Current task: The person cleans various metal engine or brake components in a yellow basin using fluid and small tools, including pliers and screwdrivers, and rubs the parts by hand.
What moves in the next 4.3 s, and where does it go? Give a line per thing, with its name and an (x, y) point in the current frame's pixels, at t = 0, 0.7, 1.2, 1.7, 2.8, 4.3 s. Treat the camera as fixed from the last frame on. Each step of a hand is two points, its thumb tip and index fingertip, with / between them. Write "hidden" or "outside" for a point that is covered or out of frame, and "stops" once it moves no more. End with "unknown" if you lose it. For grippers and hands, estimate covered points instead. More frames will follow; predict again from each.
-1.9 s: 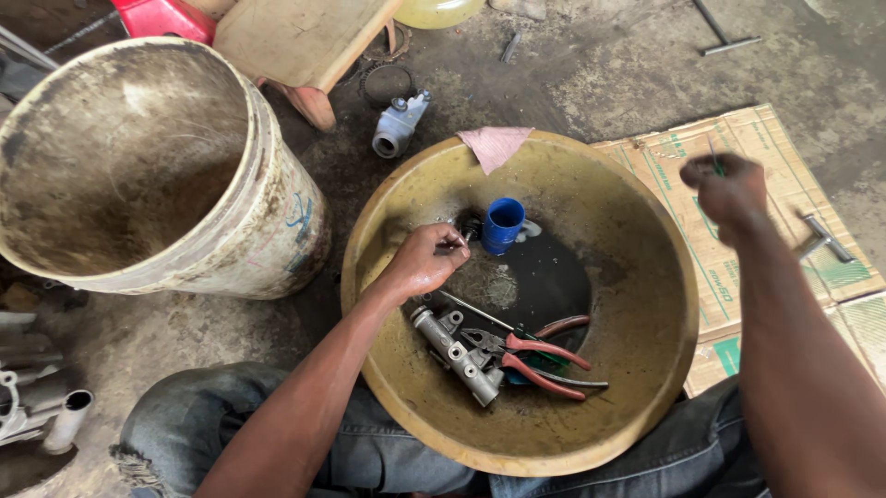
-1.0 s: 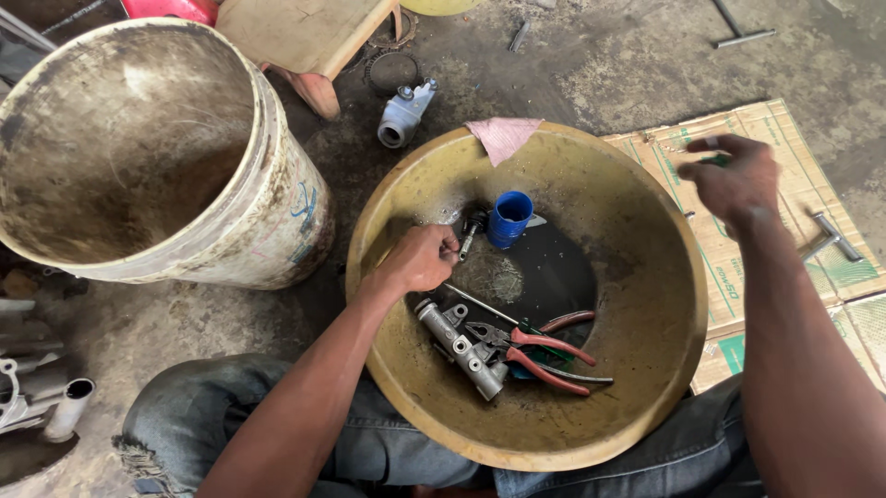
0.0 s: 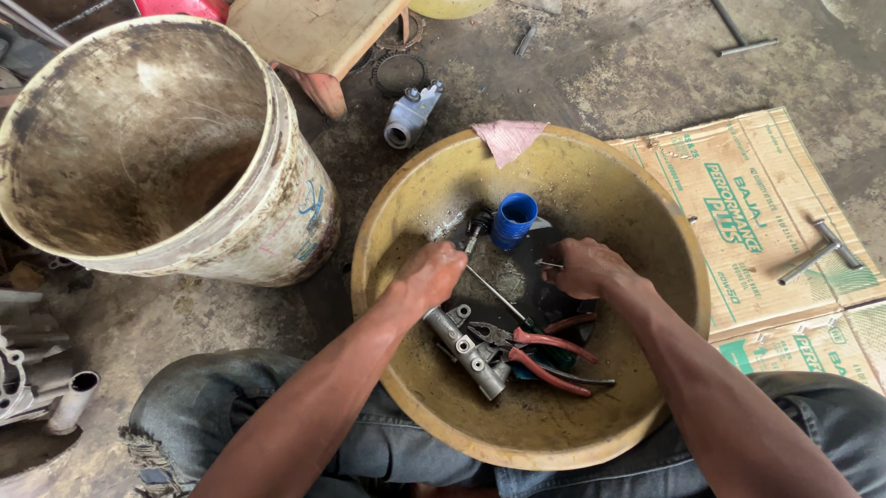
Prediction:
silver metal master cylinder body: (464, 351) (464, 351) (464, 351) (464, 351) (436, 339) (427, 312)
pliers with two red handles: (529, 349) (529, 349) (529, 349) (529, 349) (475, 355) (460, 353)
pliers with one red and one bare handle: (559, 373) (559, 373) (559, 373) (559, 373) (495, 403) (501, 390)
left hand: (441, 266)/(444, 268) (469, 248)/(472, 252) (450, 233)/(461, 230) (468, 232)/(450, 224) (474, 314)/(473, 304) (463, 335)/(463, 335)
right hand: (546, 277)/(547, 260) (543, 268)/(552, 248) (543, 267)/(549, 242) (560, 259)/(559, 244) (511, 355)/(475, 343) (520, 333)/(490, 327)

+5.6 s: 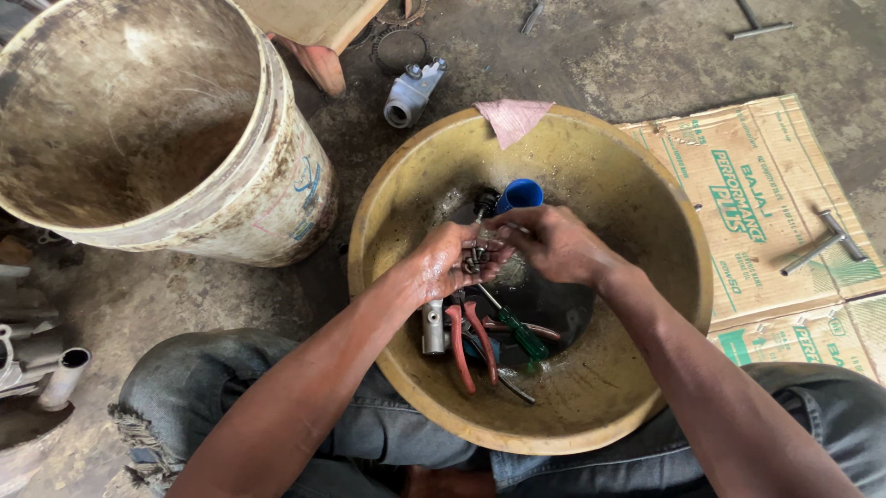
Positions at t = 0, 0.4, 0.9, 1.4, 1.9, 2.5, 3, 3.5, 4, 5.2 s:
silver metal master cylinder body: (433, 313) (433, 313) (433, 313) (469, 315) (531, 303) (530, 305) (494, 333) stops
pliers with two red handles: (464, 325) (462, 323) (526, 297) (567, 263) (567, 263) (574, 250) (554, 324) stops
pliers with one red and one bare handle: (498, 357) (498, 357) (543, 341) (570, 355) stops
green-handled screwdriver: (504, 314) (504, 314) (506, 274) (526, 247) stops
handful of small nuts, bolts and washers: (475, 259) (445, 229) (450, 216) (448, 228) (450, 238) (460, 236) (462, 243) (465, 250) (471, 273) hidden
left hand: (473, 226)/(497, 243) (441, 206)/(459, 213) (457, 226)/(464, 209) (461, 216)/(465, 212) (459, 224)/(466, 227) (467, 207)/(468, 240) (464, 220)/(476, 232) (472, 225)/(484, 233) (500, 242)/(514, 246) (481, 226)/(487, 240)
right hand: (504, 235)/(493, 229) (446, 342)/(462, 284) (541, 319)/(489, 309) (468, 350)/(462, 297) (562, 299)/(526, 280) (512, 294)/(535, 263) (486, 308)/(490, 303) (528, 283)/(536, 289) (489, 244)/(479, 244) (466, 251)/(468, 256)

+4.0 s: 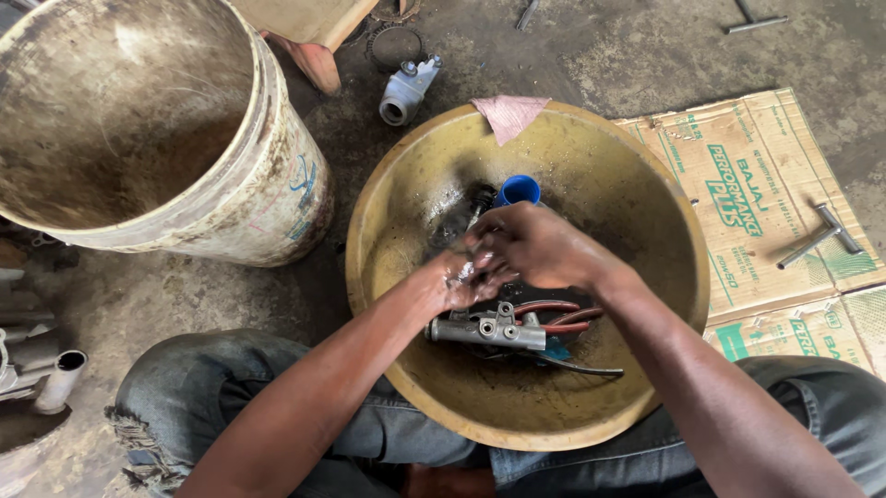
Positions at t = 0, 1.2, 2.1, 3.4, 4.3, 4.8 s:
left hand: (497, 240)/(511, 244) (478, 224)/(484, 238) (441, 211)/(472, 229) (419, 188)/(476, 196) (437, 195)/(496, 191) (435, 207)/(488, 210)
right hand: (485, 242)/(475, 242) (462, 249)/(465, 254) (461, 230)/(461, 218) (425, 238)/(441, 179) (416, 238)/(447, 163) (429, 231)/(437, 177)

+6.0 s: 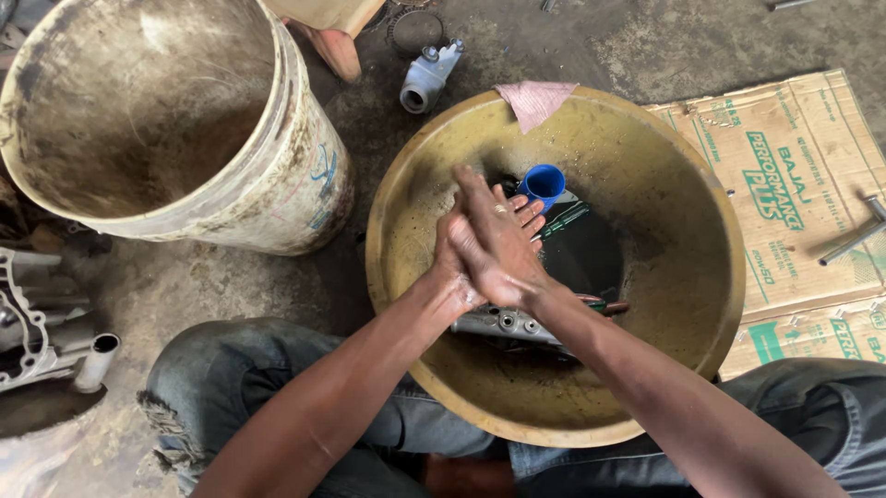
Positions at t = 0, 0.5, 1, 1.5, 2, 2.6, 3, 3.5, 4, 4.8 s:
blue plastic cup: (540, 188) (540, 188) (540, 188) (531, 199) (530, 206) (525, 201) (525, 201) (525, 201) (534, 197) (526, 185)
handful of small nuts, bolts and washers: hidden hidden (482, 249) (472, 241) (467, 231) (465, 226) (460, 223) (449, 224) hidden hidden
left hand: (454, 187)/(523, 195) (456, 193)/(496, 197) (473, 205)/(503, 221) (461, 195)/(483, 221) (445, 173)/(473, 202) (423, 167)/(472, 194) (425, 170)/(455, 194) (442, 184)/(450, 204) (468, 203)/(477, 215) (460, 199)/(470, 219)
right hand: (442, 210)/(459, 164) (442, 232)/(462, 177) (506, 176)/(507, 163) (516, 219)/(536, 177) (519, 226)/(525, 176) (483, 256)/(473, 239) (508, 248)/(496, 239) (582, 227)/(566, 180) (538, 233)/(543, 181) (519, 212)/(535, 168)

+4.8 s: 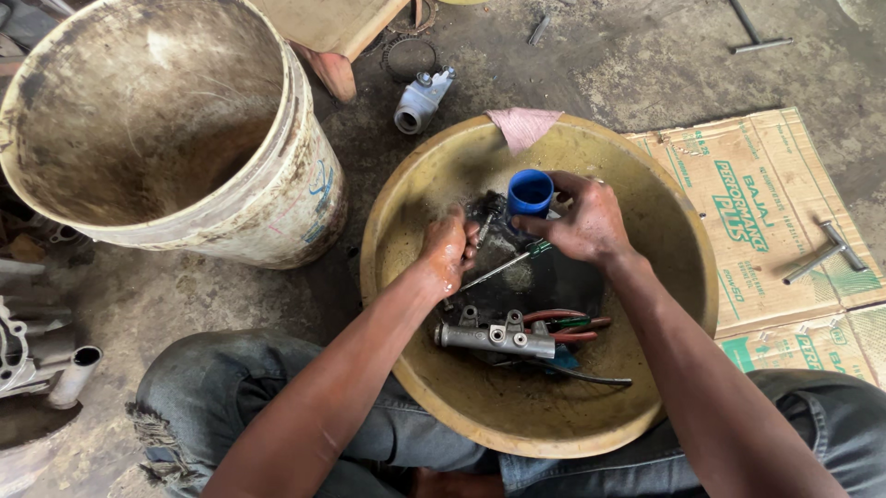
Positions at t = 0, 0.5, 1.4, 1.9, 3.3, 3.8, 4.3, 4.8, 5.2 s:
handful of small nuts, bolts and washers: hidden hidden hidden hidden (504, 252) (463, 211) stops
left hand: (460, 211)/(470, 230) (475, 225)/(488, 227) (464, 219)/(481, 214) (471, 217)/(484, 222) (498, 190)/(513, 212) (465, 178)/(469, 197) (482, 197)/(482, 206) (488, 203)/(486, 201) (487, 206)/(483, 210)
right hand: (520, 225)/(534, 183) (523, 229)/(539, 187) (525, 219)/(538, 177) (538, 233)/(552, 176) (517, 228)/(494, 230) (527, 237)/(518, 225) (519, 231)/(514, 223) (505, 234)/(498, 227) (501, 239)/(494, 232)

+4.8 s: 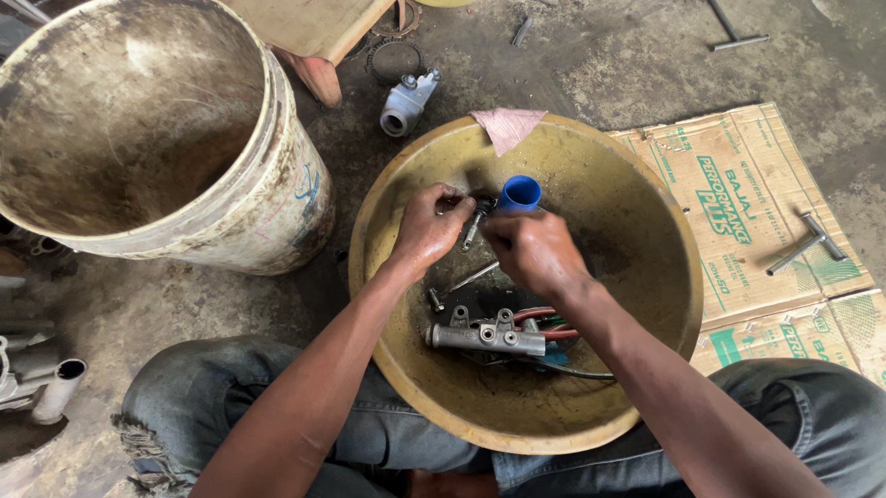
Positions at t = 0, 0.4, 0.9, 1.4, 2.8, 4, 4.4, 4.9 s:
silver metal master cylinder body: (486, 339) (486, 339) (486, 339) (486, 339) (486, 339) (486, 339) (476, 352) (468, 335)
pliers with two red handles: (534, 324) (534, 324) (534, 324) (534, 324) (534, 324) (534, 324) (521, 358) (540, 307)
handful of small nuts, bolts and washers: (444, 208) (446, 209) (453, 213) (462, 217) (463, 248) hidden hidden hidden
left hand: (473, 202)/(471, 201) (473, 206)/(469, 209) (477, 212)/(469, 210) (483, 218)/(474, 224) (479, 263)/(468, 251) (470, 281)/(483, 270) (462, 370)/(497, 333) (451, 319)/(464, 309)
right hand: (490, 233)/(484, 226) (487, 238)/(479, 231) (504, 272)/(501, 270) (695, 187)/(698, 183) (699, 215)/(725, 199) (520, 314)/(535, 299) (525, 357)/(505, 345) (566, 287)/(547, 280)

